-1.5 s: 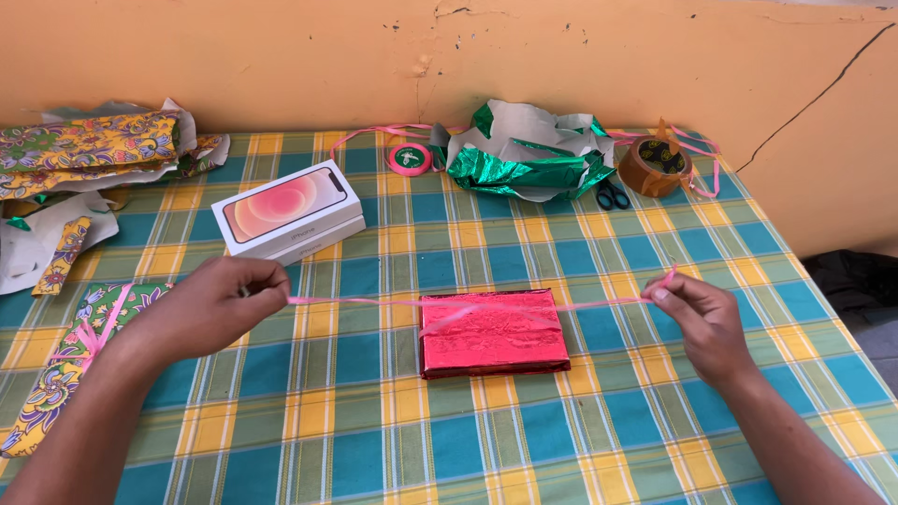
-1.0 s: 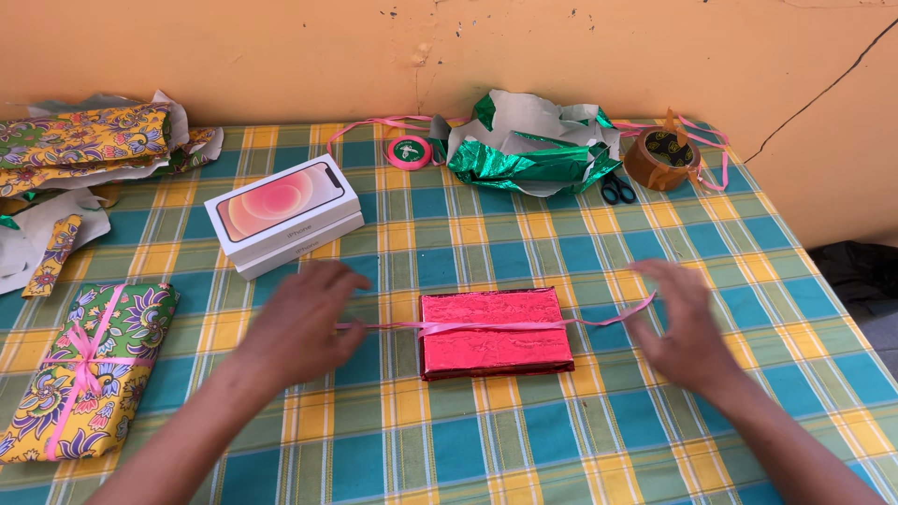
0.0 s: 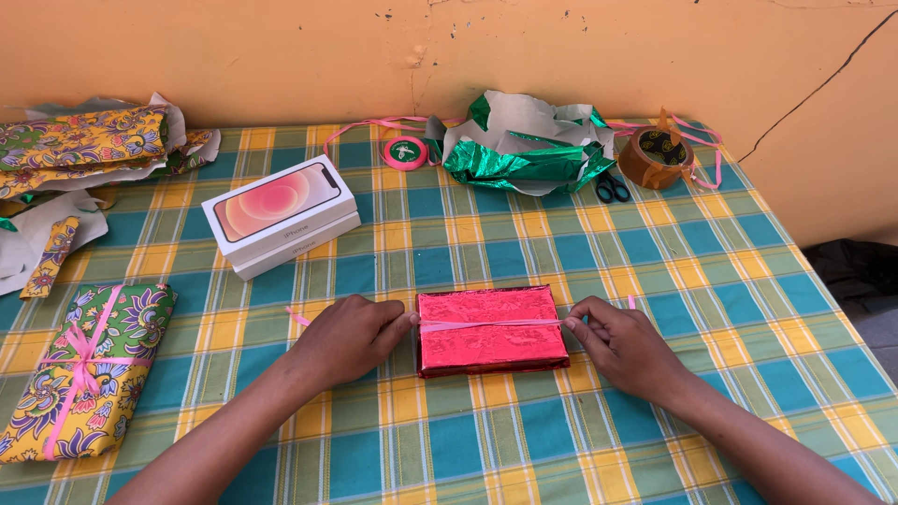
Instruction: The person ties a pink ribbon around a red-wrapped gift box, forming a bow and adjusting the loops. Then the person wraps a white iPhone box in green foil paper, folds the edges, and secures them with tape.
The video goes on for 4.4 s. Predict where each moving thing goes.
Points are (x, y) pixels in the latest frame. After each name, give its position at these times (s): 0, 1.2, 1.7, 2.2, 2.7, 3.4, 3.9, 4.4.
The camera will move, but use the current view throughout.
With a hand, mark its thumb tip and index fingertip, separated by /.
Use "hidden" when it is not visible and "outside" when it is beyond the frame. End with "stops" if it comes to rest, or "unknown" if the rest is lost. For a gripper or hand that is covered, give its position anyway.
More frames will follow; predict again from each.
red foil-wrapped gift box: (491, 330) (491, 330) (491, 330) (491, 330) (493, 330) (490, 332) (490, 327) (494, 295)
left hand: (414, 316)/(391, 334) (407, 325)/(386, 346) (413, 311)/(388, 328) (455, 245)/(430, 257) (494, 250)/(469, 247) (424, 345)/(396, 346) (423, 309)/(396, 303) (428, 326)/(411, 294)
right hand: (571, 326)/(574, 323) (578, 328)/(581, 327) (584, 319)/(588, 313) (562, 388)/(562, 380) (525, 435)/(530, 424) (591, 358)/(592, 348) (585, 334)/(580, 316) (561, 328)/(580, 317)

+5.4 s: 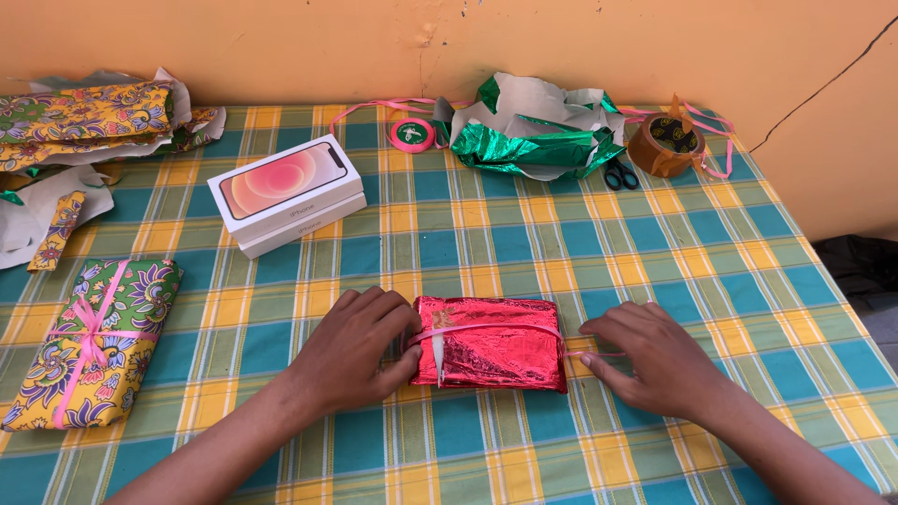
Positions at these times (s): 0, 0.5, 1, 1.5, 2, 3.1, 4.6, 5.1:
red foil-wrapped gift box: (488, 342) (489, 342) (489, 342) (489, 342) (489, 342) (483, 280) (471, 265) (471, 265)
cut length of pink ribbon: (488, 327) (493, 329) (495, 310) (530, 299) (518, 233) (295, 271) (382, 275) (383, 279)
left hand: (413, 354)/(407, 334) (412, 325)/(412, 320) (399, 310)/(415, 296) (391, 269)/(380, 258) (217, 221)/(191, 205) (396, 293)/(400, 281) (222, 266)/(189, 270) (348, 279)/(320, 261)
right hand: (585, 357)/(585, 332) (578, 342)/(581, 344) (606, 320)/(597, 324) (742, 328)/(730, 316) (797, 248)/(795, 234) (537, 340)/(518, 262) (571, 314)/(572, 280) (579, 295)/(578, 281)

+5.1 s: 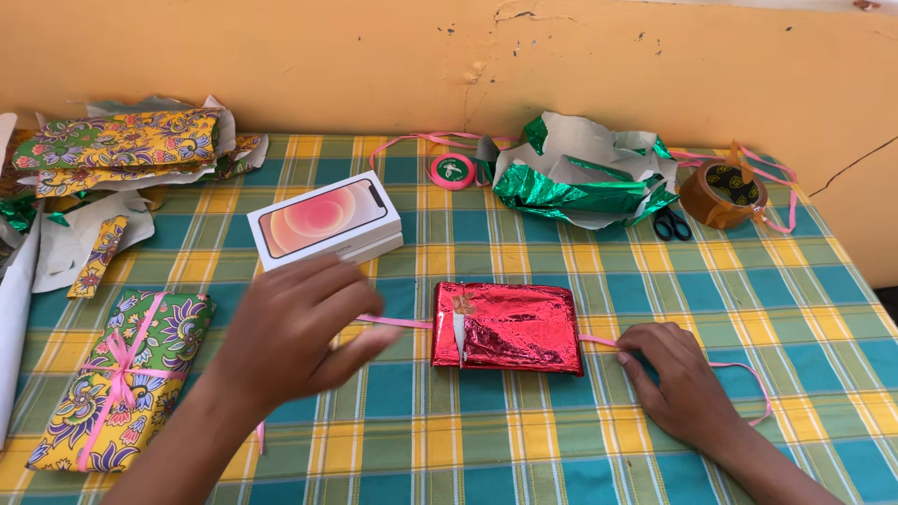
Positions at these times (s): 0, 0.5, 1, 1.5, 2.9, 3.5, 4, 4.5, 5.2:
cut length of pink ribbon: (414, 324) (426, 321) (428, 321) (414, 324) (495, 229) (675, 83) (657, 96) (594, 160) (576, 176)
left hand: (385, 343)/(356, 321) (411, 321)/(404, 313) (417, 324)/(411, 316) (364, 332)/(354, 342) (581, 105)/(591, 16) (656, 131)/(660, 81) (646, 129)/(616, 18) (576, 159)/(581, 64) (570, 176)/(587, 145)
right hand: (623, 359)/(622, 343) (630, 339)/(633, 333) (629, 317)/(633, 311) (676, 322)/(667, 335) (773, 72)/outside (669, 98)/(662, 87) (652, 116)/(627, 111) (609, 178)/(619, 175) (610, 167)/(606, 161)

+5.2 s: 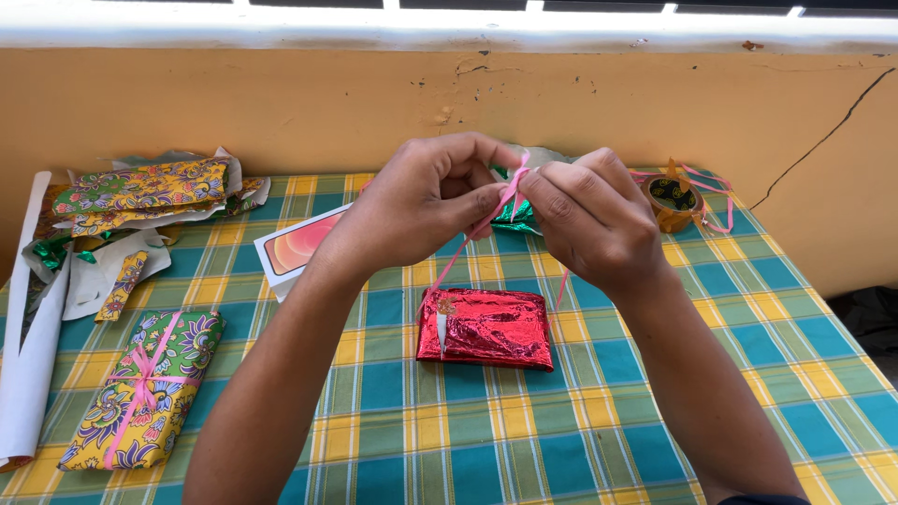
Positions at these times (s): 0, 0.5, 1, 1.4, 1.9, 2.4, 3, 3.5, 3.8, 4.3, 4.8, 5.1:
red foil-wrapped gift box: (484, 328) (484, 328) (484, 328) (484, 328) (484, 328) (484, 328) (482, 344) (481, 345) (487, 344) (487, 344) (487, 344) (498, 346)
cut length of pink ribbon: (509, 191) (528, 207) (480, 330) (483, 318) (488, 320) (488, 328) (477, 338) (477, 338) (485, 334) (485, 333) (487, 339) (497, 342)
left hand: (505, 191)/(518, 167) (445, 202)/(449, 190) (290, 317)/(293, 314) (357, 339)/(370, 301) (417, 318)/(427, 300) (428, 317)/(408, 330) (425, 311)/(395, 325) (483, 275)/(455, 281) (502, 272)/(477, 275) (514, 280)/(485, 286) (508, 270)/(483, 274) (509, 278)/(485, 280)
right hand: (535, 182)/(528, 177) (570, 215)/(577, 209) (647, 331)/(641, 335) (616, 329)/(617, 294) (557, 341)/(554, 326) (556, 345)/(565, 349) (556, 363)/(562, 367) (521, 432)/(531, 428) (516, 446)/(528, 442) (513, 432)/(529, 434) (513, 454)/(535, 458) (514, 463)/(534, 462)

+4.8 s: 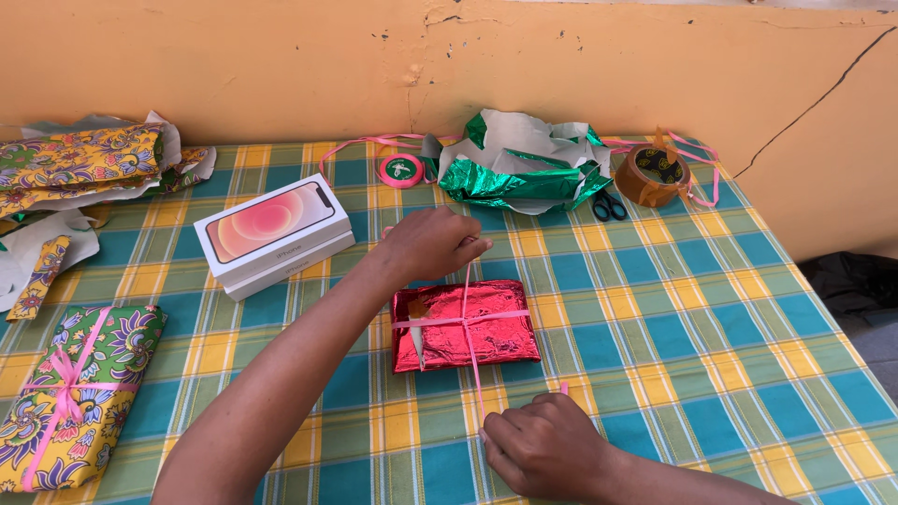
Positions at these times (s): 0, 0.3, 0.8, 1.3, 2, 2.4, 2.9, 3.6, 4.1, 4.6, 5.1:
red foil-wrapped gift box: (463, 325) (476, 327) (478, 326) (478, 326) (478, 327) (474, 328) (473, 324) (502, 388) (479, 414) (465, 409) (458, 413)
cut length of pink ribbon: (464, 321) (475, 323) (477, 318) (480, 318) (477, 318) (475, 321) (472, 322) (550, 409) (474, 405) (460, 408) (457, 410)
left hand: (487, 246)/(460, 251) (488, 255)/(463, 256) (489, 270)/(468, 265) (461, 264)/(471, 269) (467, 278)/(466, 278) (469, 279)/(465, 278) (476, 266)/(471, 266) (443, 371)/(436, 365) (438, 423)/(428, 419) (411, 440)/(417, 424) (404, 437)/(424, 419)
right hand: (491, 440)/(513, 444) (491, 448)/(512, 447) (484, 451)/(512, 440) (483, 403)/(522, 398) (486, 395)/(502, 394) (485, 395)/(500, 393) (486, 391)/(500, 388) (514, 359)/(509, 369) (499, 372)/(524, 389) (487, 400)/(534, 403) (531, 397)/(518, 413)

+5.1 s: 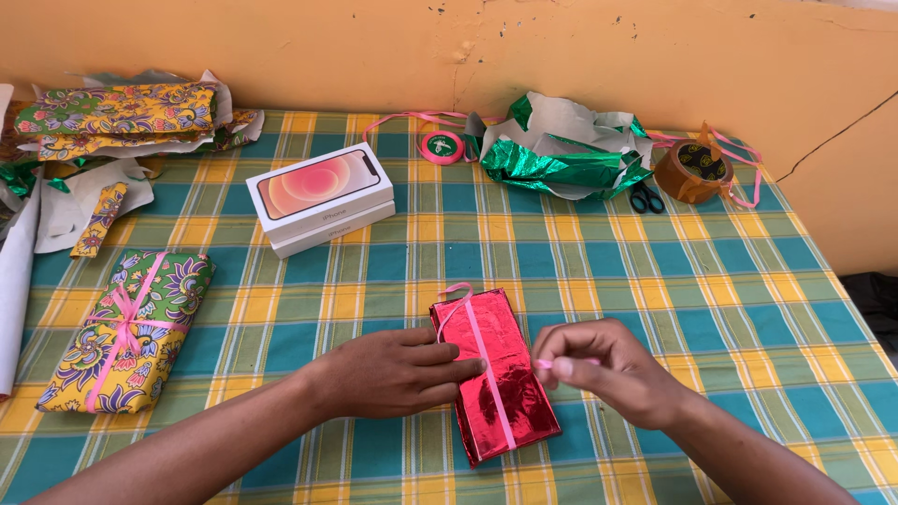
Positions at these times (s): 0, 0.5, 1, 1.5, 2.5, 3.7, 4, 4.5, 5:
cut length of pink ribbon: (490, 373) (484, 371) (500, 430) (487, 391) (466, 357) (466, 355) (465, 357) (477, 361) (481, 365)
left hand: (435, 395)/(455, 380) (440, 393)/(442, 383) (482, 388)/(490, 385) (478, 307)/(489, 285) (449, 367)/(446, 366) (457, 384)/(425, 375) (435, 392)/(407, 392) (419, 408)/(410, 398) (420, 412)/(413, 402)
right hand: (565, 366)/(550, 381) (495, 349)/(469, 326) (471, 353)/(464, 307) (462, 357)/(452, 321) (462, 358)/(459, 354) (465, 359)/(455, 354) (469, 353)/(461, 347) (480, 338)/(473, 329) (518, 325)/(512, 304)

